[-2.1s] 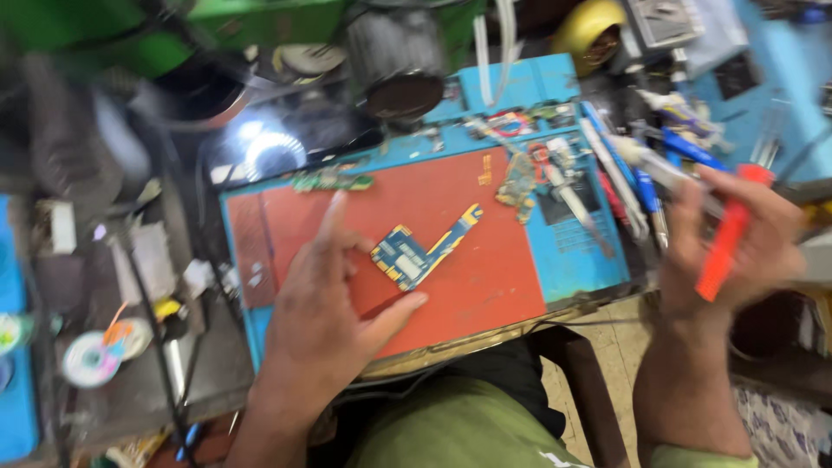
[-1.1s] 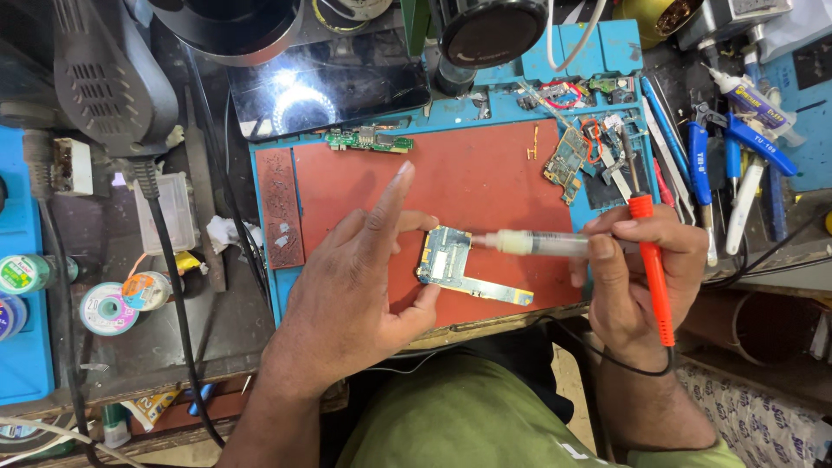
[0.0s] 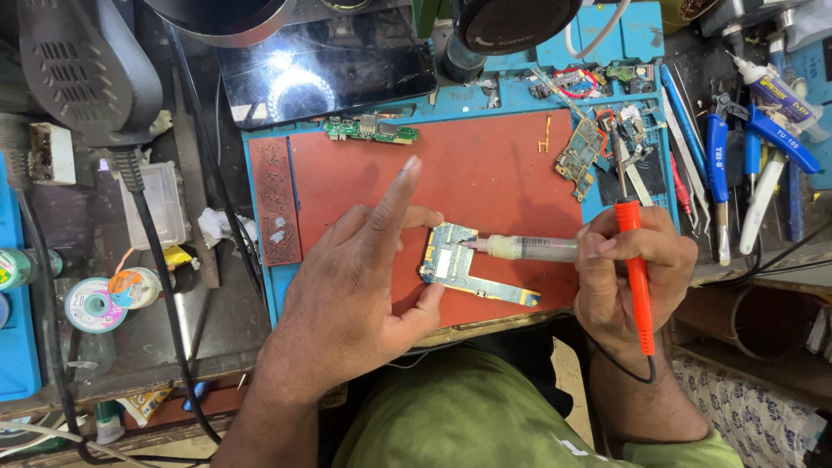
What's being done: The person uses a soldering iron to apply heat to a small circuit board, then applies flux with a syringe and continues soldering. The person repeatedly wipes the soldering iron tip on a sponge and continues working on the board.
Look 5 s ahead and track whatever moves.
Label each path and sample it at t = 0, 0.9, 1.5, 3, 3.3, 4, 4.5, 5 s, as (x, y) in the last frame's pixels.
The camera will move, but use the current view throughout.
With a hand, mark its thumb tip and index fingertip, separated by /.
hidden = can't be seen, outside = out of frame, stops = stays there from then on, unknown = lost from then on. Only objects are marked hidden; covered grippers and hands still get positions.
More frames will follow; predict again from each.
clear flux syringe: (541, 248) (541, 239) (541, 242) (536, 256) (534, 273) (534, 265) (536, 257) (541, 269)
orange-handled soldering iron: (634, 260) (636, 258) (636, 261) (632, 272) (630, 289) (630, 284) (630, 278) (641, 285)
right hand: (589, 236)/(622, 238) (589, 227)/(623, 235) (589, 228)/(623, 238) (582, 248)/(602, 259) (578, 260)/(598, 276) (582, 258)/(602, 271) (585, 250)/(603, 263) (592, 256)/(614, 269)

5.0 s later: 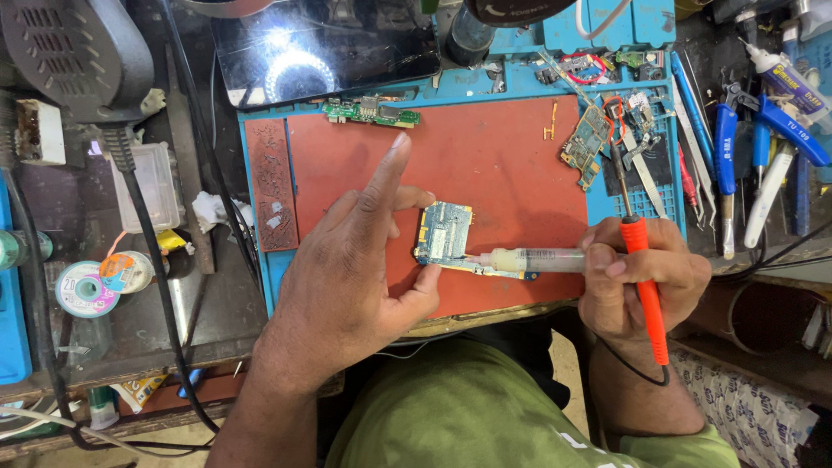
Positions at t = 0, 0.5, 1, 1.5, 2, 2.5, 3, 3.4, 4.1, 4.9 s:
clear flux syringe: (543, 260) (543, 260) (543, 256) (543, 261) (543, 255) (544, 253) (545, 249) (547, 246) (579, 239) (704, 110)
orange-handled soldering iron: (645, 277) (642, 278) (640, 276) (640, 281) (633, 278) (633, 278) (635, 275) (635, 273) (680, 273) (667, 297)
right hand: (595, 247)/(618, 260) (593, 251)/(613, 264) (593, 246)/(613, 262) (594, 249)/(612, 265) (589, 247)/(604, 265) (591, 245)/(606, 264) (593, 244)/(609, 260) (593, 243)/(612, 256) (641, 240)/(675, 247) (652, 278)/(652, 238)

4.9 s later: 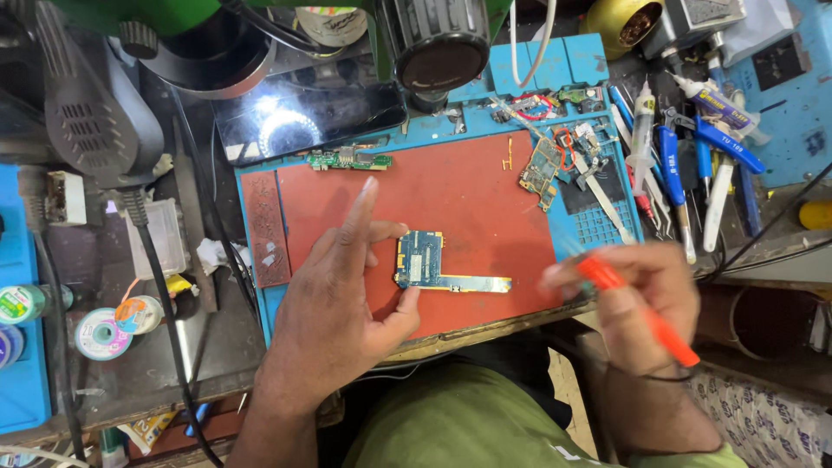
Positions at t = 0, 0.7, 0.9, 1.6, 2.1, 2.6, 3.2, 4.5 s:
orange-handled soldering iron: (629, 302) (532, 284) (531, 282) (538, 280) (535, 295) (535, 292) (536, 291) (538, 283)
right hand: (613, 285)/(610, 250) (492, 276)/(491, 252) (492, 275)/(491, 251) (499, 272)/(499, 251) (498, 286)/(494, 262) (500, 280)/(494, 259) (498, 284)/(494, 261) (501, 271)/(496, 250)

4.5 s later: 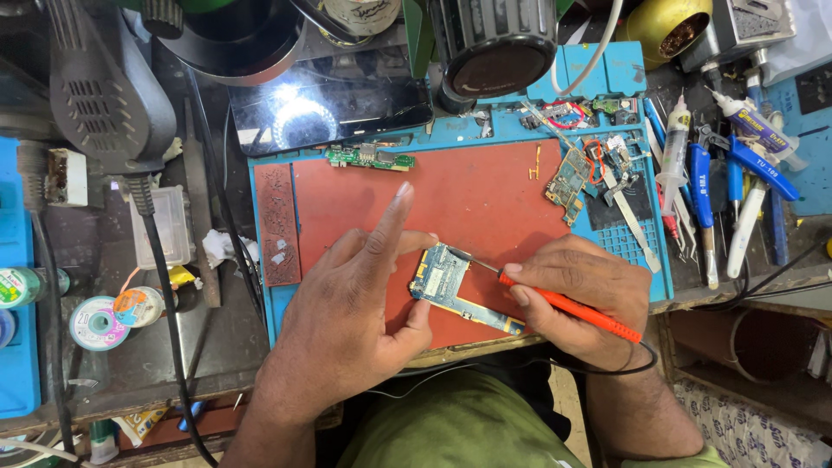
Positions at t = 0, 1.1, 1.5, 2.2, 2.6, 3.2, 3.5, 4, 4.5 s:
orange-handled soldering iron: (556, 300) (555, 300) (557, 298) (554, 310) (569, 309) (564, 312) (566, 314) (567, 312) (565, 320)
right hand: (518, 284)/(515, 262) (517, 287)/(514, 263) (516, 289)/(513, 265) (515, 294)/(511, 270) (525, 291)/(525, 272) (524, 297)/(523, 276) (524, 296)/(522, 277) (522, 300)/(523, 281) (520, 305)/(520, 286)

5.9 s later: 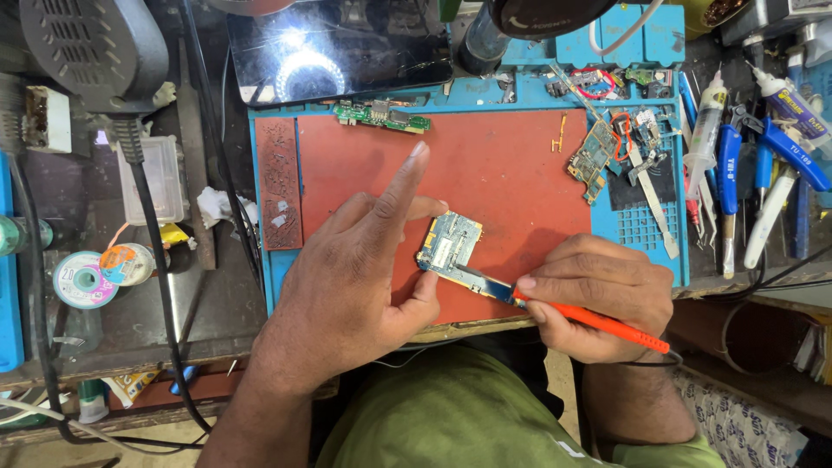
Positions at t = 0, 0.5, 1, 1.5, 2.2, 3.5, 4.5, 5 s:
blue L-shaped circuit board: (452, 250) (453, 250) (453, 249) (453, 249) (452, 249) (453, 248) (436, 217) (441, 224)
orange-handled soldering iron: (577, 315) (577, 319) (577, 321) (599, 312) (583, 309) (573, 316) (608, 298) (560, 295)
left hand: (431, 282)/(414, 144) (431, 283)/(414, 143) (430, 281)/(415, 143) (431, 281)/(414, 143) (430, 279)/(416, 140) (433, 279)/(415, 143) (425, 254)/(377, 130) (432, 263)/(374, 137)
right hand: (527, 294)/(528, 276) (525, 298)/(527, 279) (523, 300)/(527, 281) (556, 295)/(552, 278) (528, 292)/(535, 270) (520, 292)/(532, 278) (564, 274)/(572, 252) (509, 271)/(523, 250)

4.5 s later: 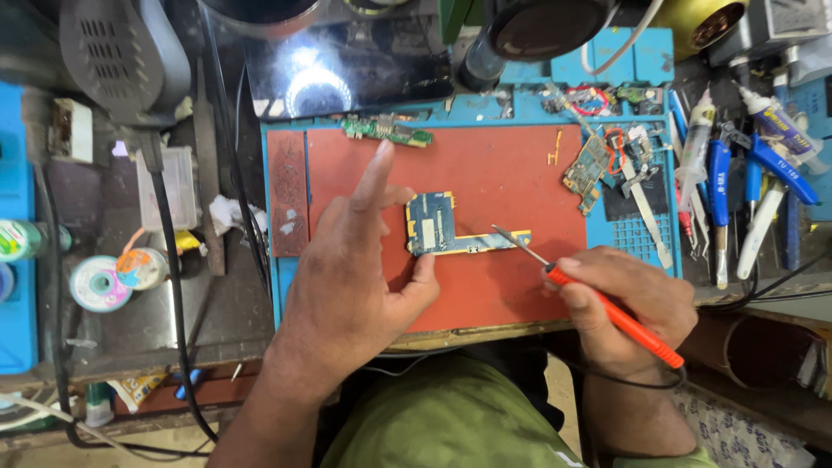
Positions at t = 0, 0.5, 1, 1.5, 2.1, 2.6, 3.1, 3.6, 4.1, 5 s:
orange-handled soldering iron: (603, 306) (557, 302) (555, 300) (553, 306) (555, 315) (555, 319) (556, 319) (554, 317) (549, 311) (546, 313)
left hand: (426, 262)/(382, 143) (432, 271)/(379, 149) (434, 273)/(376, 146) (424, 272)/(379, 150) (434, 271)/(384, 148) stops
right hand: (560, 282)/(568, 260) (508, 279)/(521, 258) (517, 272)/(517, 257) (509, 278)/(513, 263) (512, 284)/(521, 272) (507, 287)/(518, 273) (511, 287)/(519, 273) (509, 286)/(516, 274) (501, 283)/(512, 272) (503, 282)/(513, 272)

